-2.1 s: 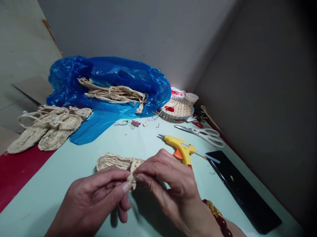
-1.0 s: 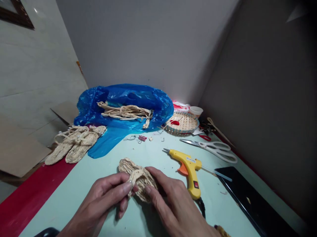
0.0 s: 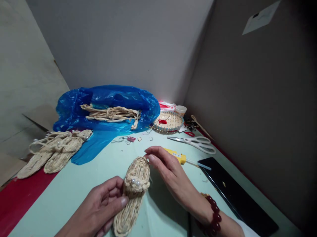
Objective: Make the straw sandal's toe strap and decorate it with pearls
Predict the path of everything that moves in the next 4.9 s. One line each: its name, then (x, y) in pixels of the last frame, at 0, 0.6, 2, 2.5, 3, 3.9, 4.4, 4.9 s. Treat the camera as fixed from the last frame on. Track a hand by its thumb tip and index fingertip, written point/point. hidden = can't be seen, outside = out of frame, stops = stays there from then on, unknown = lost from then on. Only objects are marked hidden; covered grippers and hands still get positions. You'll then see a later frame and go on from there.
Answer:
woven straw sandal with pearl strap: (132, 194) (129, 187) (125, 207) (122, 211) (124, 211) (123, 204) (123, 204) (125, 208)
small white pearl bead: (138, 184) (134, 178) hidden hidden (133, 196) (126, 192) (127, 195) (127, 197)
left hand: (137, 194)/(130, 201) (128, 181)/(125, 178) (129, 193)/(132, 200) (129, 193)/(133, 202) (132, 193)/(129, 201) (126, 187)/(126, 196) (129, 188)/(128, 197) (132, 190)/(128, 203)
right hand: (149, 156)/(144, 155) (134, 182)/(131, 181) (131, 196)/(126, 197) (128, 194)/(131, 199) (131, 181)/(139, 184) (132, 192)/(131, 193) (133, 195)/(125, 196) (133, 192)/(130, 196)

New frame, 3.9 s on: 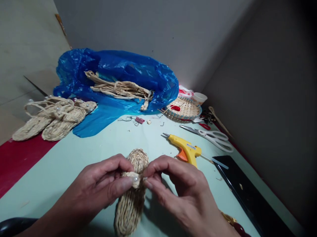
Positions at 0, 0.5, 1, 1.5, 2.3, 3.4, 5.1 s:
woven straw sandal with pearl strap: (132, 192) (132, 193) (134, 196) (133, 196) (133, 198) (135, 185) (136, 177)
small white pearl bead: (136, 179) (137, 182) (138, 185) (137, 183) (137, 183) (138, 172) (139, 163)
left hand: (136, 173)/(133, 181) (140, 175)/(137, 183) (143, 178)/(136, 189) (140, 176)/(135, 185) (137, 182)/(138, 192) (137, 170)/(139, 170) (112, 164)/(111, 183)
right hand: (144, 180)/(144, 182) (145, 184)/(137, 186) (144, 180)/(142, 184) (144, 186)/(139, 183) (149, 186)/(147, 199) (161, 155)/(166, 159) (174, 138)/(177, 161)

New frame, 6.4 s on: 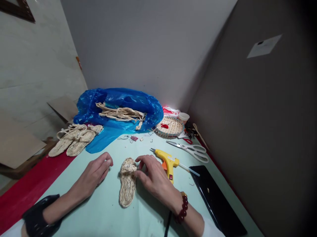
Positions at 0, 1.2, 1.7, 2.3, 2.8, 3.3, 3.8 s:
woven straw sandal with pearl strap: (128, 182) (130, 174) (129, 176) (132, 175) (126, 175) stops
small white pearl bead: hidden (137, 166) (135, 171) (137, 170) (140, 174) (143, 177) (145, 180)
left hand: (116, 157)/(109, 170) (133, 168)/(137, 166) (135, 173)/(136, 171) (134, 173)/(135, 172) (125, 165)/(125, 163) (124, 165)/(122, 163) (124, 164)/(121, 161)
right hand: (136, 172)/(134, 165) (139, 166)/(137, 166) (137, 170)/(134, 172) (139, 165)/(138, 167) (154, 152)/(154, 155) (146, 177)/(140, 177) (171, 166)/(175, 174)

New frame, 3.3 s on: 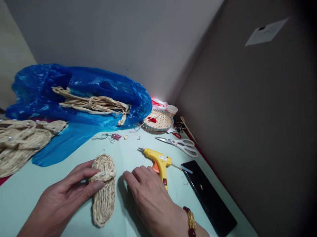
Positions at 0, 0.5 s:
right hand: (134, 187)/(126, 189) (164, 168)/(167, 176)

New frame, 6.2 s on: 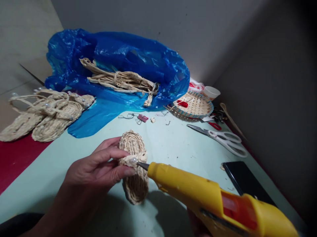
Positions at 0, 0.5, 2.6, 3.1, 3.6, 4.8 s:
woven straw sandal with pearl strap: hidden (136, 172) hidden (136, 185) (136, 185) (141, 193)
yellow hot glue gun: hidden (221, 177) (197, 153) stops
small white pearl bead: hidden hidden (153, 184) (146, 185) (147, 182) (150, 189)

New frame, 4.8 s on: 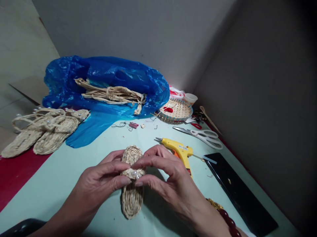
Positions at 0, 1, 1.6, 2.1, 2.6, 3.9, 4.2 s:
woven straw sandal with pearl strap: (132, 182) (131, 181) (133, 187) (128, 189) (128, 193) (124, 188) (124, 189)
small white pearl bead: (138, 176) (137, 176) (137, 174) (134, 177) (138, 185) hidden hidden
left hand: (130, 175)/(132, 173) (132, 179)/(135, 174) (133, 168)/(136, 171) (129, 166)/(136, 169) (132, 176)/(139, 177) (133, 184)/(139, 189) (134, 182)/(141, 186)
right hand: (133, 182)/(129, 171) (135, 179)/(143, 181) (161, 146)/(167, 136) (150, 163)/(147, 160) (136, 190)/(134, 179) (137, 188)/(146, 192) (139, 186)/(144, 194)

